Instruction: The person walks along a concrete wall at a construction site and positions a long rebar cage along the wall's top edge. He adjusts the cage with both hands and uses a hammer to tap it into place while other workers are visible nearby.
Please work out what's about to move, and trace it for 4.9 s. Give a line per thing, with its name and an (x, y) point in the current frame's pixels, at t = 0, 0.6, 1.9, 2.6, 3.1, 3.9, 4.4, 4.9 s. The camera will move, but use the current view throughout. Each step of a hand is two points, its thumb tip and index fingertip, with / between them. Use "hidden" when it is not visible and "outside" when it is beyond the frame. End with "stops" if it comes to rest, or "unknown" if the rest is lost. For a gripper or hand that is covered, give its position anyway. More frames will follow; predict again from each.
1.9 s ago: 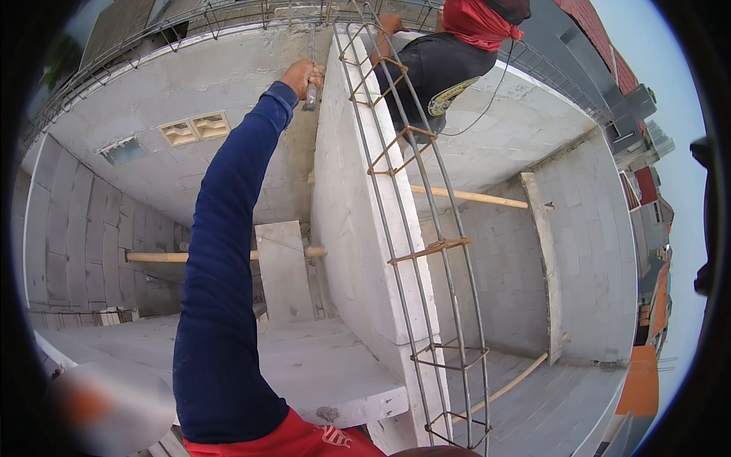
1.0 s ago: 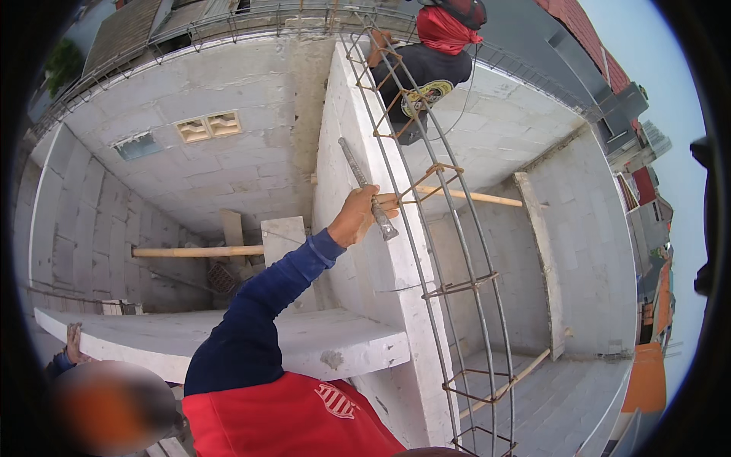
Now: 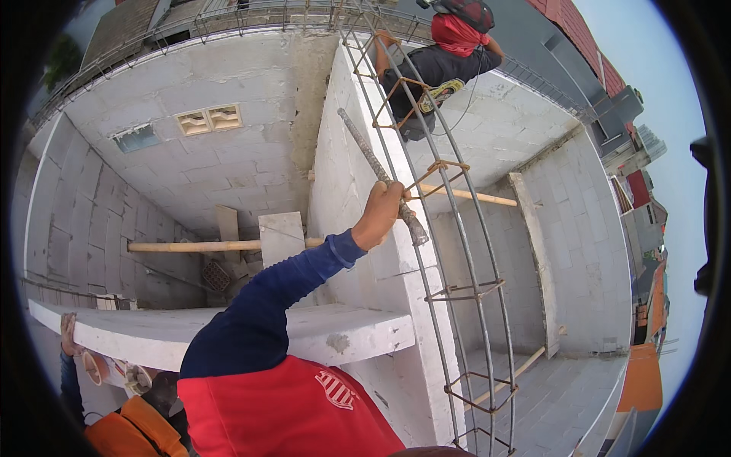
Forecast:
long steel rebar cage: (455, 246) (477, 235) (459, 251) (452, 252) (463, 257) (456, 255) (456, 405) (469, 400)
ribbed steel crowbar with claw: (385, 181) (404, 173) (383, 147) (375, 151) (384, 146) (381, 143) (364, 144) (364, 131)
left hand: (399, 185)/(400, 190) (425, 184)/(422, 194) (399, 153)/(403, 158) (388, 156)/(392, 164) (396, 151)/(400, 160) (393, 147)/(397, 155) (368, 126)/(377, 132) (370, 116)/(373, 123)
right hand: (486, 454)/(510, 448) (501, 455)/(524, 446) (480, 446)/(505, 442) (471, 443)/(498, 439) (477, 453)/(507, 447) (473, 452)/(503, 444) (475, 437)/(487, 434) (485, 440)/(499, 429)

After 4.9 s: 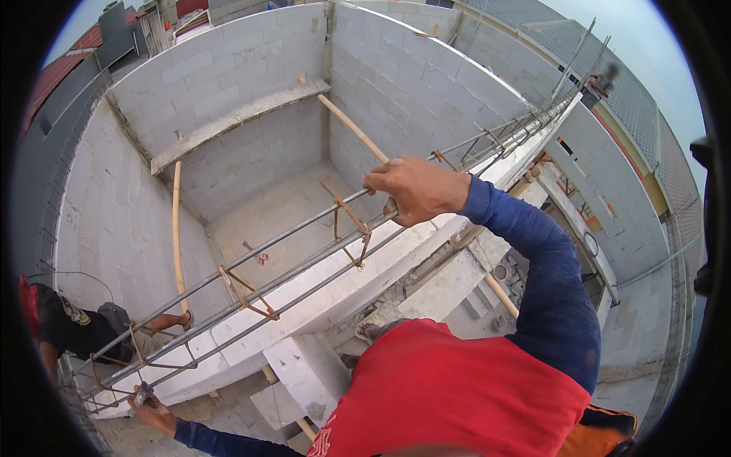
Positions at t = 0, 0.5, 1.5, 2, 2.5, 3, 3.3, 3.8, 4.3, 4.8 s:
long steel rebar cage: (352, 226) (290, 276) (205, 315) (200, 319) (192, 320) (207, 302) (211, 300) (211, 294) (211, 290) (261, 292)
ribbed steel crowbar with claw: (142, 395) (146, 403) (163, 393) (157, 391) (159, 397) (222, 446) outside (306, 445) (306, 440) (312, 447)
left hand: (128, 395)/(131, 389) (137, 403)/(139, 395) (156, 385)/(161, 377) (150, 377)/(157, 372) (152, 385)/(156, 380) (213, 447)/(216, 438) outside/(262, 454) (301, 440)/(307, 431) (303, 435)/(310, 426) (303, 445)/(308, 440)
right hand: (398, 206)/(381, 191) (391, 213)/(370, 202) (420, 195)/(402, 169) (411, 207)/(391, 181) (392, 212)/(374, 182) (388, 225)/(372, 188) (383, 226)/(364, 186) unknown

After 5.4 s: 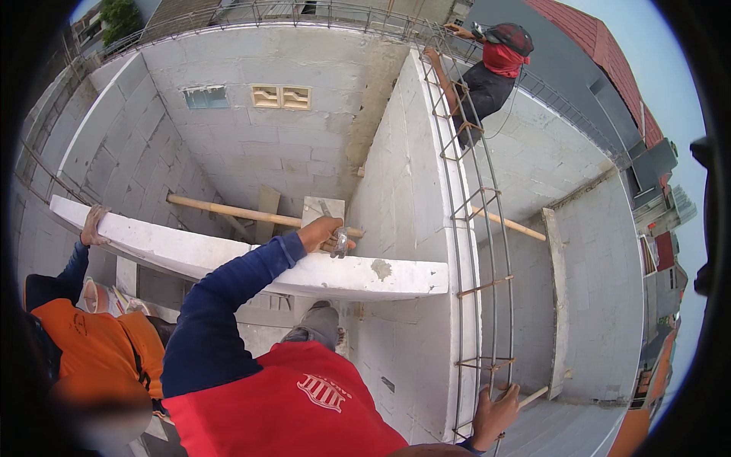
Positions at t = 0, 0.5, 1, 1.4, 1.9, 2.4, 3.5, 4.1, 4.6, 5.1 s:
long steel rebar cage: (484, 283) (497, 222) (491, 207) (494, 199) (496, 231) (489, 234) (482, 248) (487, 254) (488, 265) (487, 285)
ribbed steel crowbar with claw: (335, 228) (349, 240) (350, 246) (351, 247) (346, 248) (346, 258) (339, 235) stops
left hand: (340, 223)/(342, 230) (363, 246)/(359, 257) (366, 267)/(360, 268) (366, 262)/(362, 274) (360, 259)/(356, 273) (352, 259)/(352, 272) (347, 238)/(348, 251) (351, 236)/(351, 250) (348, 235)/(349, 245) (347, 232)/(347, 238)
right hand: (488, 389)/(503, 391) (497, 394)/(512, 393) (535, 336)/(560, 333) (502, 266)/(533, 264) (499, 273)/(528, 271) (493, 270)/(518, 268) (491, 261)/(511, 260) (491, 259)/(508, 260) (490, 254)/(513, 256) (486, 255)/(509, 257)

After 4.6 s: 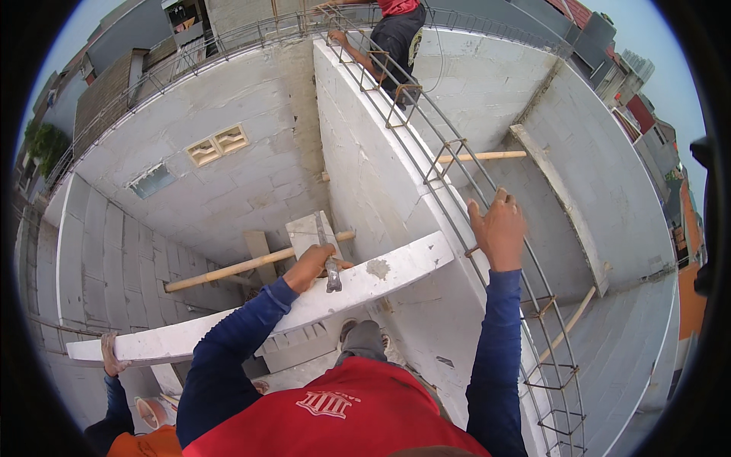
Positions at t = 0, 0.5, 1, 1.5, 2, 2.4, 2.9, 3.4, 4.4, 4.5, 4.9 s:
long steel rebar cage: (482, 211) (487, 229) (496, 240) (481, 144) (478, 170) (464, 166) (458, 171) (456, 183) (491, 238) stops
ribbed steel crowbar with claw: (328, 254) (326, 250) (328, 254) (351, 230) (341, 249) (343, 260) (334, 253) (334, 253) (330, 253) (331, 254) (323, 254)
left hand: (333, 248)/(339, 258) (331, 246)/(334, 252) (335, 247)/(339, 254) (379, 255)/(365, 247) (353, 253)/(354, 268) (348, 256)/(353, 271) (347, 259)/(351, 270) (346, 263)/(348, 273) (342, 260)/(348, 273) (341, 259)/(347, 272) (330, 253)/(334, 259)
right hand: (478, 201)/(503, 192) (475, 204)/(499, 195) (491, 210)/(503, 199) (500, 182)/(521, 174) (494, 180)/(519, 165) (417, 80)/(440, 70) (402, 88)/(419, 87) (400, 92)/(415, 84) (388, 55)/(380, 45) (434, 76)/(404, 61) unknown

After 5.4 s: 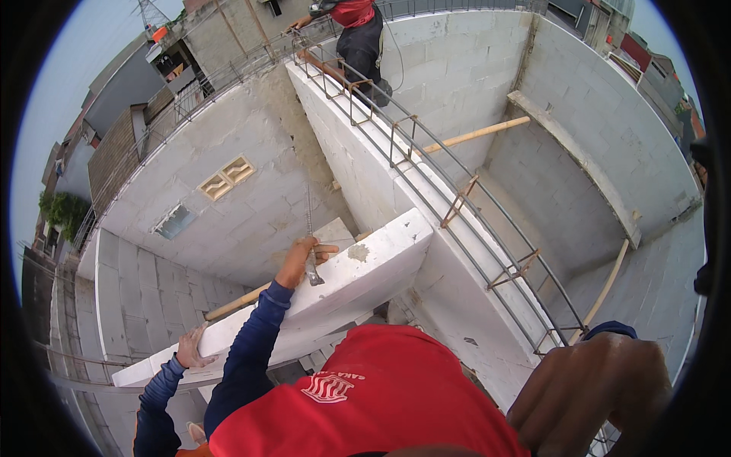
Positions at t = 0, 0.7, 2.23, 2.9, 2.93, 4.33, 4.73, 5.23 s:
ribbed steel crowbar with claw: (311, 234) (400, 223) (543, 362) (517, 452) outside outside outside outside
left hand: (314, 236)/(320, 245) (435, 299)/(434, 282) (495, 255)/(498, 225) (561, 274)/(570, 248) (569, 287)/(579, 261) (604, 435)/(622, 418) (628, 436)/(639, 414) unknown

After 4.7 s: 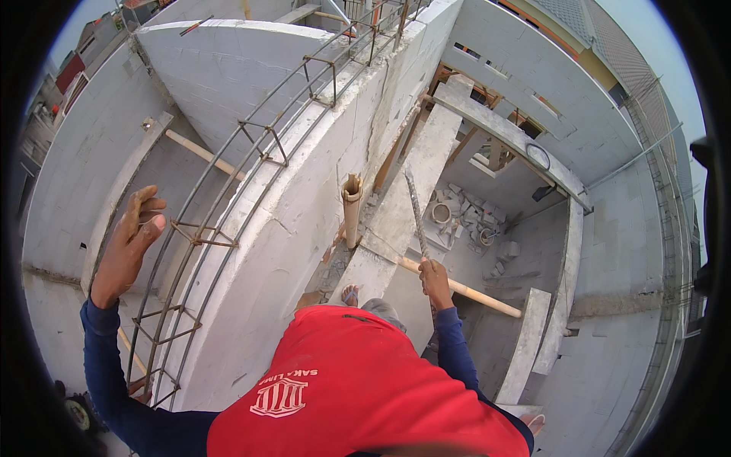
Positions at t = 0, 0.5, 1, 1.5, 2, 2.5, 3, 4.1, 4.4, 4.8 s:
ribbed steel crowbar with claw: (423, 246) (437, 150) (418, 132) (406, 147) (442, 154) (432, 133) (470, 100) (471, 55) stops
left hand: (162, 226)/(155, 197) (245, 160)/(214, 144) (250, 170)/(219, 166) (247, 166)/(224, 144) (134, 116)/(126, 122) (414, 113)/(414, 127) (431, 74)/(441, 82) (444, 49)/(454, 55) (434, 51)/(442, 56) (439, 48)/(450, 61)
right hand: (423, 260)/(419, 274) (432, 149)/(420, 164) (422, 132)/(413, 152) (406, 145)/(408, 168) (443, 157)/(444, 177) (435, 138)/(445, 151) (516, 113)/(497, 109) (569, 58)/(560, 79) (552, 58)/(541, 74) (553, 55)/(548, 72)

